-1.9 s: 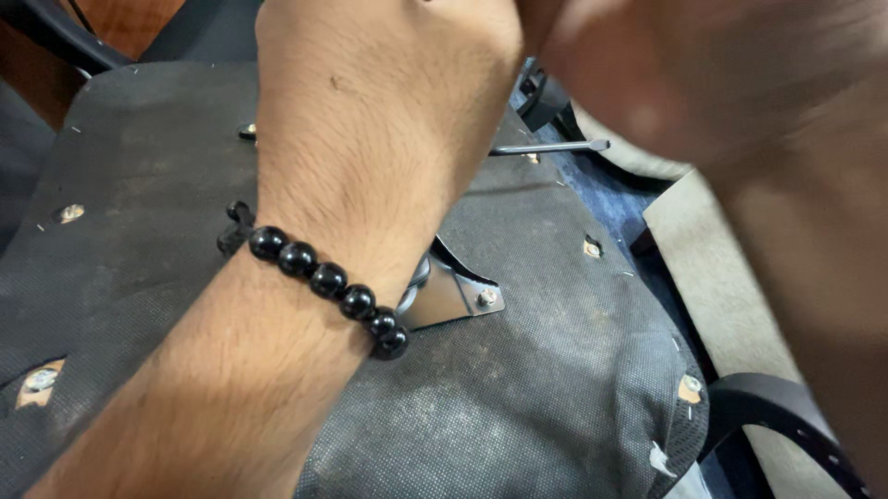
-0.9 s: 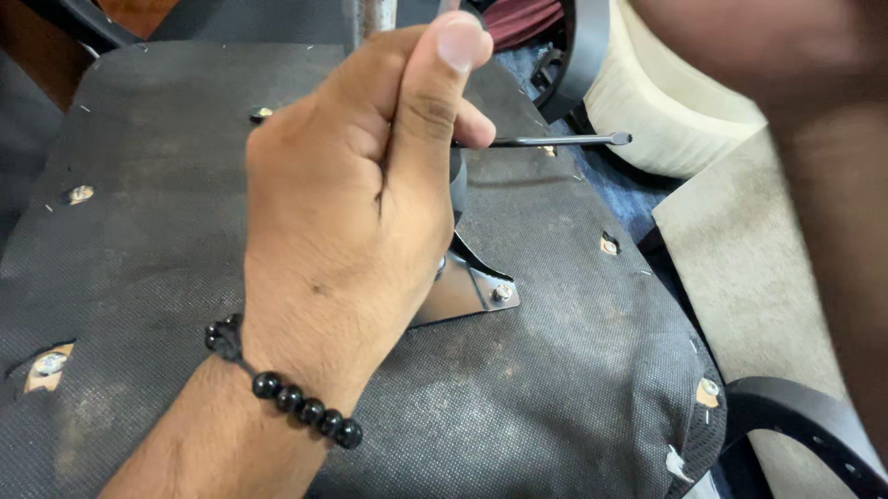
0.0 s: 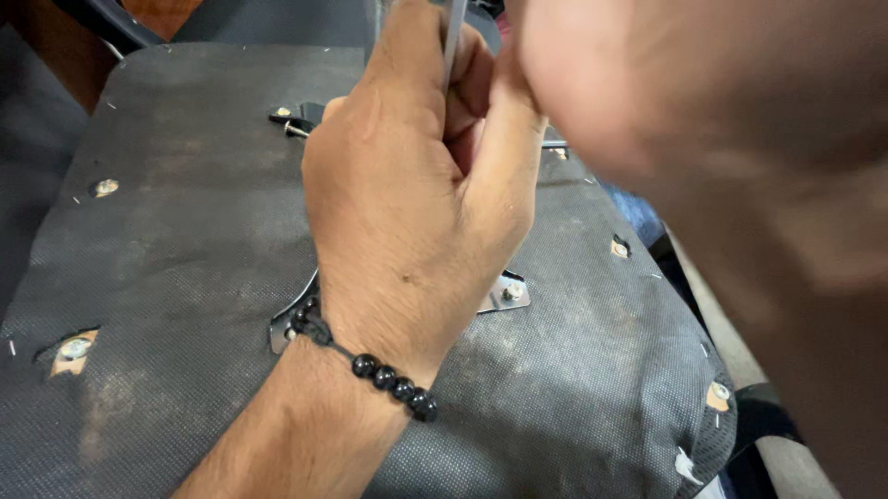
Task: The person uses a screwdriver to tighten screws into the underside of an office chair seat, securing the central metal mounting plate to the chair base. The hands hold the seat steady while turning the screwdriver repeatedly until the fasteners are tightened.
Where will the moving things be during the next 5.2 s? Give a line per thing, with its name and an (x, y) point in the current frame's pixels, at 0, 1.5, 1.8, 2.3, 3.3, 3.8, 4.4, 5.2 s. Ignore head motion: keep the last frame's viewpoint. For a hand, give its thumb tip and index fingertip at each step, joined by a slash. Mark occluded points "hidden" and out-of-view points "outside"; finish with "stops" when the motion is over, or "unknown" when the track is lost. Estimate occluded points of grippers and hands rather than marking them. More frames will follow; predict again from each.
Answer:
metal-shaft screwdriver: (454, 42) (468, 79) (470, 76) (443, 36) hidden hidden hidden (461, 63)
left hand: (528, 48)/(482, 83) (483, 82)/(484, 109) (490, 72)/(469, 129) (477, 44)/(471, 95) (476, 51)/(467, 84) (470, 76)/(470, 54) (481, 88)/(475, 94) (474, 101)/(465, 73)

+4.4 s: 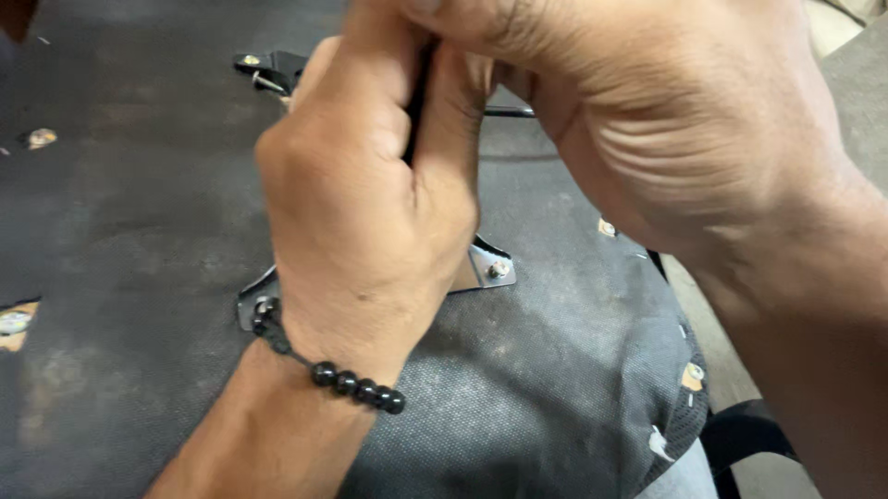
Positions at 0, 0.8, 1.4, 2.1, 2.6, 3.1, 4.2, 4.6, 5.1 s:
metal-shaft screwdriver: hidden (434, 28) (432, 27) (438, 48) (450, 54) (425, 35) (431, 49) outside outside
left hand: (457, 59)/(451, 65) (450, 74)/(441, 41) (456, 73)/(440, 29) (470, 69)/(455, 66) (486, 70)/(467, 75) (467, 59)/(449, 57) (472, 52)/(456, 62) (468, 56)/(455, 68) (445, 57)/(430, 76)
right hand: (515, 25)/(474, 44) (526, 31)/(489, 52) (526, 16)/(493, 53) (530, 33)/(506, 59) (502, 3)/(479, 35) (470, 8)/(449, 37) outside/(472, 20) outside (516, 1)/(440, 6)

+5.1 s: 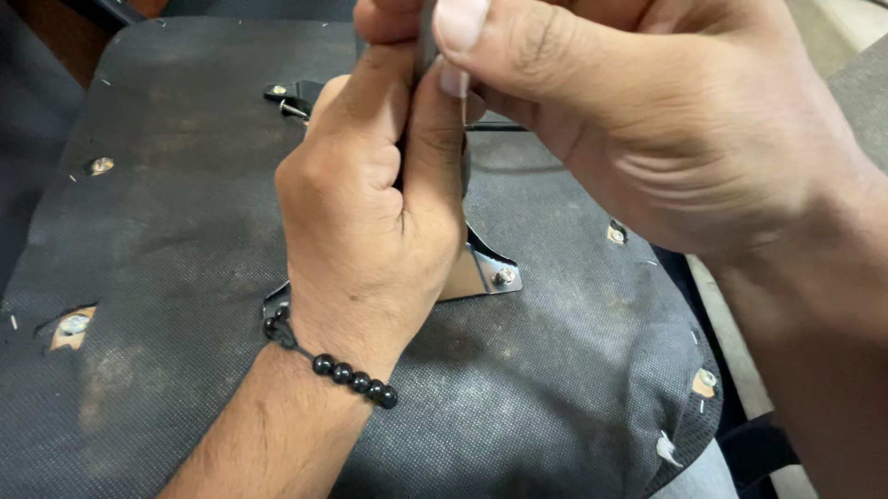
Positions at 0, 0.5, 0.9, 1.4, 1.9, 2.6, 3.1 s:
metal-shaft screwdriver: (427, 36) (425, 91) (432, 78) (441, 68) (440, 75) (423, 31) (420, 66)
left hand: (456, 83)/(444, 100) (466, 93)/(449, 101) (458, 94)/(449, 74) (469, 84)/(459, 82) (475, 82)/(461, 90) (452, 69)/(456, 92) (455, 71)/(432, 114)
right hand: (507, 40)/(444, 45) (469, 53)/(437, 83) (511, 71)/(457, 83) (514, 49)/(475, 58) (513, 57)/(458, 57) (497, 57)/(441, 72) (494, 55)/(434, 68)

